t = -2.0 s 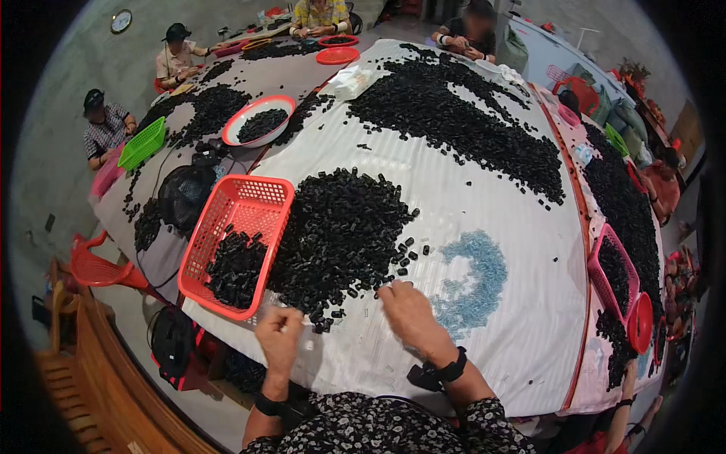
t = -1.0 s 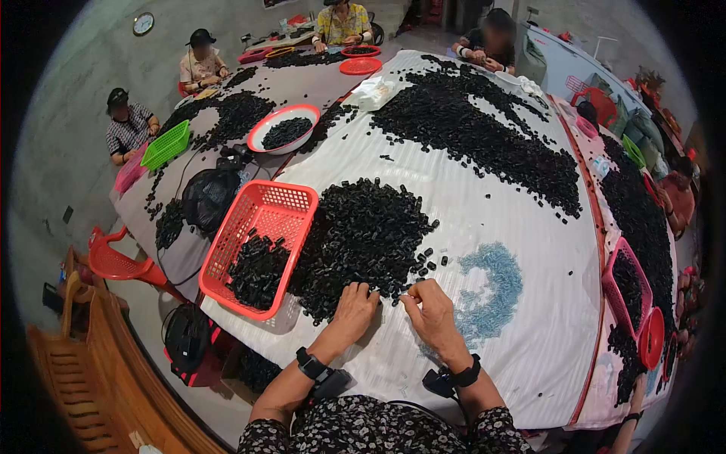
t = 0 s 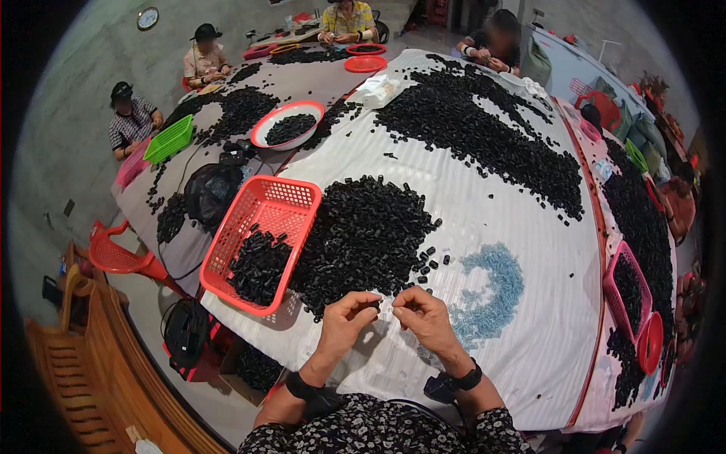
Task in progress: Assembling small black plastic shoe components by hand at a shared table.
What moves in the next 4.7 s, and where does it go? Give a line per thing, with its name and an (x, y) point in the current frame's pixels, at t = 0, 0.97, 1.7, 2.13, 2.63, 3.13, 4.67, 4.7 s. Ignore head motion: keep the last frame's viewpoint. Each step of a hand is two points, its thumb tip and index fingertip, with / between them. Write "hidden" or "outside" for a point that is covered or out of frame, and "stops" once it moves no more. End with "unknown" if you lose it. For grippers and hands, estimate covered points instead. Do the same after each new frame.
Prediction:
small black plastic shell: (375, 305) (383, 318) (382, 325) (382, 326) (385, 326) (386, 326) (333, 304) (332, 304)
tiny translucent blue insert: (392, 305) (387, 314) (386, 322) hidden hidden hidden hidden hidden
left hand: (374, 309)/(376, 299) (383, 321)/(383, 315) (380, 329)/(382, 322) (381, 331)/(383, 325) (383, 330)/(386, 326) (382, 326)/(385, 323) (325, 305)/(331, 299) (325, 304)/(331, 299)
right hand: (395, 309)/(396, 306) (394, 317)/(392, 313) (391, 322)/(393, 320) (388, 328)/(391, 325) (389, 328)/(395, 321) (389, 332)/(396, 324) (422, 293)/(424, 289) (433, 283)/(435, 280)

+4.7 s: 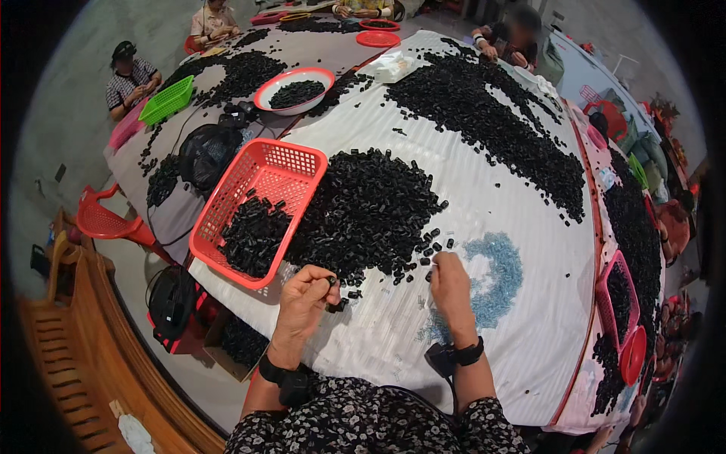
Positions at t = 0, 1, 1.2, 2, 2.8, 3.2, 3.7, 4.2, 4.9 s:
small black plastic shell: (331, 280) (369, 297) (376, 301) hidden hidden hidden hidden hidden hidden
small black plastic cap: (425, 262) (387, 297) (382, 301) hidden hidden hidden hidden hidden hidden
small black plastic shell: hidden hidden hidden hidden hidden hidden hidden (357, 290) (378, 303)
left hand: (324, 280)/(331, 275) (365, 298)/(369, 293) (372, 303)/(375, 298) (371, 303)/(370, 303) (368, 304)/(366, 307) (259, 243)/(255, 238) (340, 298)/(346, 294) (355, 293)/(354, 289) (374, 305)/(379, 299)
right hand: (434, 267)/(436, 264) (391, 296)/(389, 289) (386, 301)/(386, 296) (375, 316)/(375, 306) (368, 315)/(370, 298) (410, 302)/(419, 293) (411, 291)/(417, 289) (409, 283)/(415, 282) (395, 297)/(395, 294)

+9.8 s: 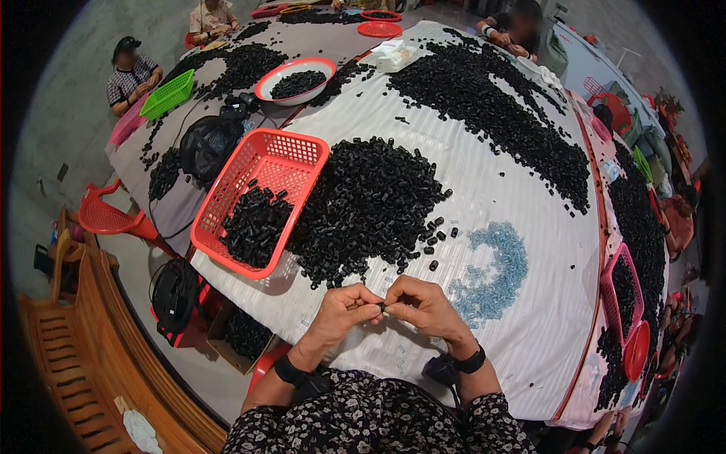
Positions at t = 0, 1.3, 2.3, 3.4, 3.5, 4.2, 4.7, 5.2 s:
small black plastic shell: (381, 306) (332, 307) (368, 295) (376, 296) hidden hidden hidden hidden
left hand: (376, 306)/(379, 302) (326, 306)/(329, 303) (361, 294)/(366, 289) (376, 297)/(373, 298) (373, 296)/(369, 297) (374, 301)/(368, 306) (357, 286)/(355, 284) (243, 231)/(239, 220)
right hand: (390, 306)/(391, 304) (406, 275)/(402, 268) (394, 285)/(387, 280) (382, 303)/(379, 292) (378, 307)/(376, 293) (376, 310)/(372, 296) (379, 299)/(384, 278) (392, 288)/(393, 286)

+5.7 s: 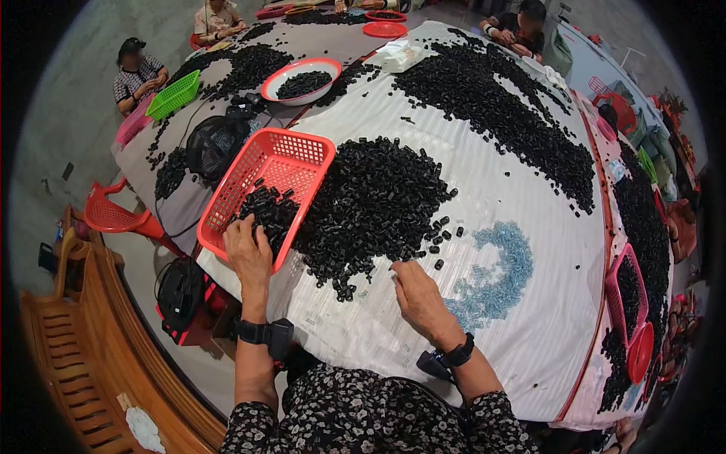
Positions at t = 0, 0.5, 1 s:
left hand: (259, 228)/(254, 218) (336, 272)/(334, 250) (331, 275)/(335, 266)

